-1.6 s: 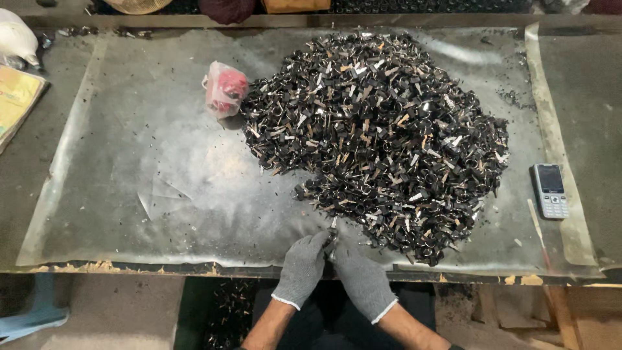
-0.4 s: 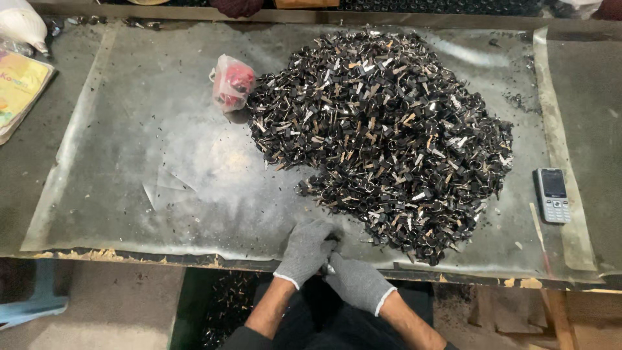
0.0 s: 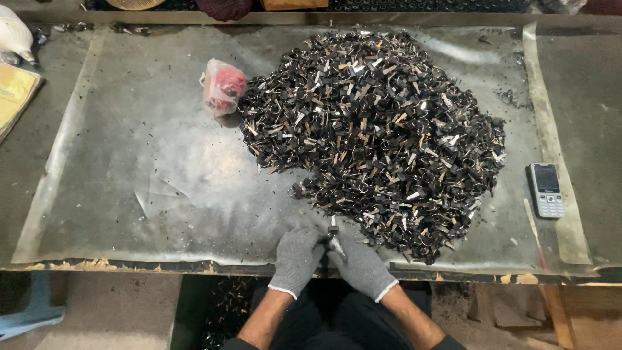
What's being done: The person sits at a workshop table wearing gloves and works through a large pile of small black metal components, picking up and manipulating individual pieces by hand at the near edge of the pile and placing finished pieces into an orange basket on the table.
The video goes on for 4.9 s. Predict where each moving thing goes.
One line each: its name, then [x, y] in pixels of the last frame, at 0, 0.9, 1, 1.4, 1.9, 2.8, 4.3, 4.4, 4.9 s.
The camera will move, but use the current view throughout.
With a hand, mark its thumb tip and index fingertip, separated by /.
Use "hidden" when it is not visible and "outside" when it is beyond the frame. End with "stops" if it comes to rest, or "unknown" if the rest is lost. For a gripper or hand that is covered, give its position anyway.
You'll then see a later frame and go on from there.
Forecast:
small black component with metal prongs: [332, 229] [325, 230] [326, 231] [325, 231] [330, 234] [324, 229] [327, 238] [322, 239] [327, 234]
right hand: [335, 255]/[340, 239] [333, 246]/[337, 226] [336, 252]/[340, 225] [335, 250]/[341, 222] [338, 255]/[343, 238] [338, 252]/[336, 219] [338, 255]/[342, 226] [340, 258]/[340, 238] [332, 247]/[334, 238]

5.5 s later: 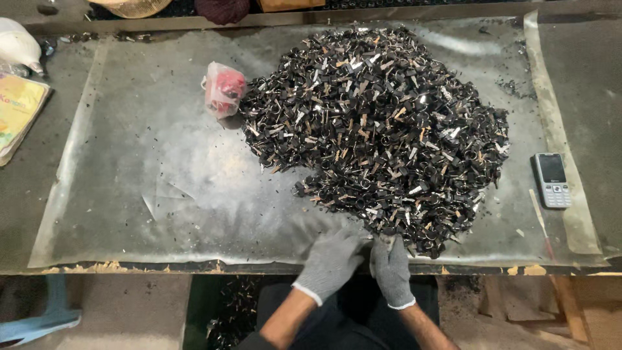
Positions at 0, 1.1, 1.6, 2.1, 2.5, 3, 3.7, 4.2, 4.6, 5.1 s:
small hand tool with taped handle: hidden [343, 239] [343, 238] [341, 239] [337, 241] [342, 246] [352, 244] [338, 264] [336, 266] [344, 240]
small black component with metal prongs: hidden hidden hidden hidden hidden hidden hidden [336, 249] [339, 245] [335, 228]
left hand: [345, 254]/[348, 244] [326, 241]/[328, 233] [328, 243]/[332, 234] [326, 243]/[331, 236] [325, 245]/[334, 229] [328, 250]/[324, 248] [337, 263]/[327, 258] [328, 249]/[337, 235] [334, 248]/[338, 237] [331, 241]/[330, 235]
right hand: [378, 241]/[377, 242] [343, 251]/[348, 235] [345, 245]/[351, 235] [346, 247]/[351, 228] [346, 253]/[349, 245] [348, 252]/[348, 230] [349, 255]/[354, 243] [339, 279]/[344, 261] [338, 281]/[344, 264] [343, 251]/[346, 230]

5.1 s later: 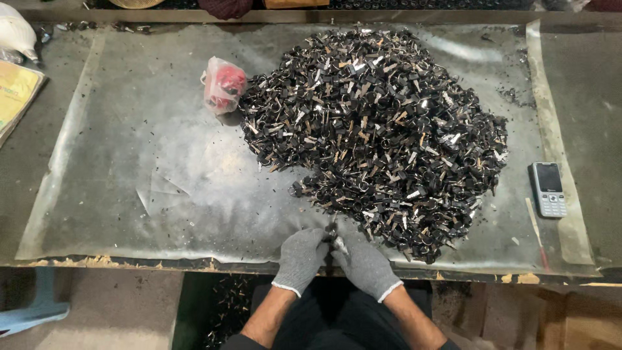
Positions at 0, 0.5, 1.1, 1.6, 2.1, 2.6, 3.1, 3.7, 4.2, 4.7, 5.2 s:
right hand: [339, 254]/[342, 233] [346, 249]/[343, 218] [345, 251]/[344, 228] [340, 251]/[342, 239] [340, 255]/[345, 220] [346, 251]/[351, 225] [340, 256]/[342, 251] [346, 254]/[347, 248] [335, 255]/[344, 235] [338, 251]/[343, 228] [336, 257]/[334, 251]

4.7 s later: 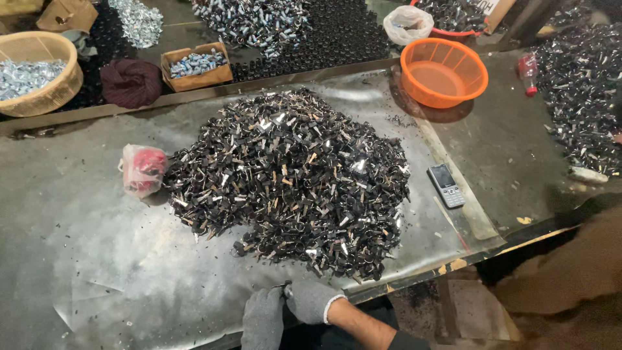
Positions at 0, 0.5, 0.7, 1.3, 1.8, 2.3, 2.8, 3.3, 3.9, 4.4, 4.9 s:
small hand tool with taped handle: [288, 291] [290, 293] [290, 293] [293, 295] [287, 310] [282, 298] [294, 278] [287, 291] [302, 289] [295, 296] [292, 276]
small black component with metal prongs: [285, 286] [281, 284] [280, 286] [283, 294] [278, 286] [275, 286] [271, 284] [259, 291] hidden hidden hidden
small black component with metal prongs: hidden hidden hidden hidden hidden hidden hidden hidden hidden [284, 312] [281, 280]
left hand: [280, 299]/[279, 288] [271, 303]/[279, 281] [273, 303]/[277, 281] [278, 301]/[270, 296] [278, 300]/[270, 303] [272, 306]/[268, 308] [271, 302]/[263, 307] [257, 307]/[251, 310] [265, 282]/[265, 274] [280, 308]/[284, 301] [275, 302]/[270, 275]
right hand: [290, 297]/[291, 272] [291, 303]/[287, 298] [289, 303]/[287, 298] [301, 306]/[300, 301] [298, 312]/[300, 306] [291, 303]/[289, 296] [294, 289]/[298, 274] [288, 300]/[289, 276] [296, 303]/[295, 278] [287, 330]/[281, 298] [295, 289]/[296, 270]

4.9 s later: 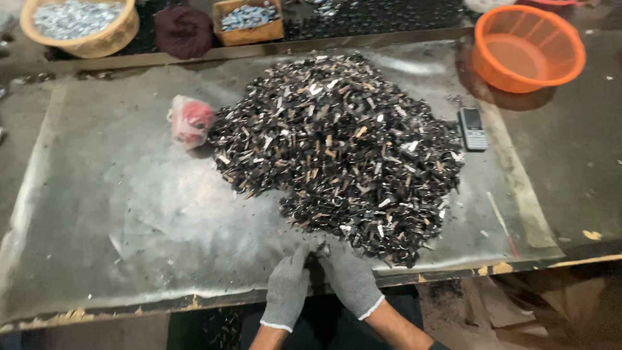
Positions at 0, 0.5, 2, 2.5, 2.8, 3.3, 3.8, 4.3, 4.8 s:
small hand tool with taped handle: [325, 250] [316, 261] [309, 264] [313, 261] [310, 266] [317, 261] [325, 254] [308, 260] [306, 259]
small black component with metal prongs: [314, 253] [305, 249] [306, 248] [308, 249] [305, 255] [304, 257] [310, 251] [298, 249] [298, 248]
left hand: [306, 272]/[304, 246] [304, 266]/[302, 252] [295, 268]/[297, 251] [298, 271]/[297, 268] [300, 273]/[297, 272] [307, 277]/[296, 284] [301, 263]/[294, 256] stops
right hand: [326, 263]/[330, 245] [313, 269]/[313, 240] [314, 266]/[317, 259] [320, 268]/[320, 259] [320, 271]/[321, 262] [317, 271]/[316, 243] [324, 264]/[324, 248] [310, 267]/[308, 248] [310, 264]/[307, 239]

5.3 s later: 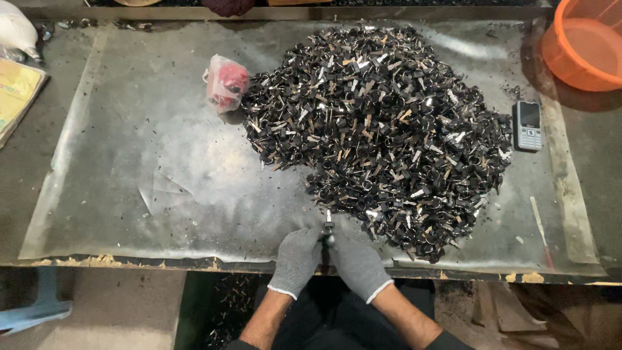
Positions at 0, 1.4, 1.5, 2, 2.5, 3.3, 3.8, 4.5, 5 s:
small hand tool with taped handle: [330, 240] [330, 248] [328, 245] [338, 240] [332, 250] [331, 239] [329, 245] [342, 247] [340, 251]
small black component with metal prongs: [328, 227] [326, 240] [325, 238] [329, 235] [327, 242] [329, 233] hidden hidden hidden
left hand: [318, 244]/[319, 237] [316, 247]/[309, 248] [318, 250]/[315, 249] [319, 246]/[313, 250] [320, 245]/[317, 245] [316, 252]/[313, 251] [307, 194]/[311, 174] [328, 240]/[327, 235] [324, 244]/[321, 234]
right hand: [334, 246]/[340, 222] [339, 252]/[339, 243] [337, 251]/[340, 239] [338, 250]/[342, 228] [333, 255]/[335, 235] [338, 248]/[340, 240] [322, 251]/[328, 219] [344, 258]/[344, 219] [339, 261]/[342, 222]

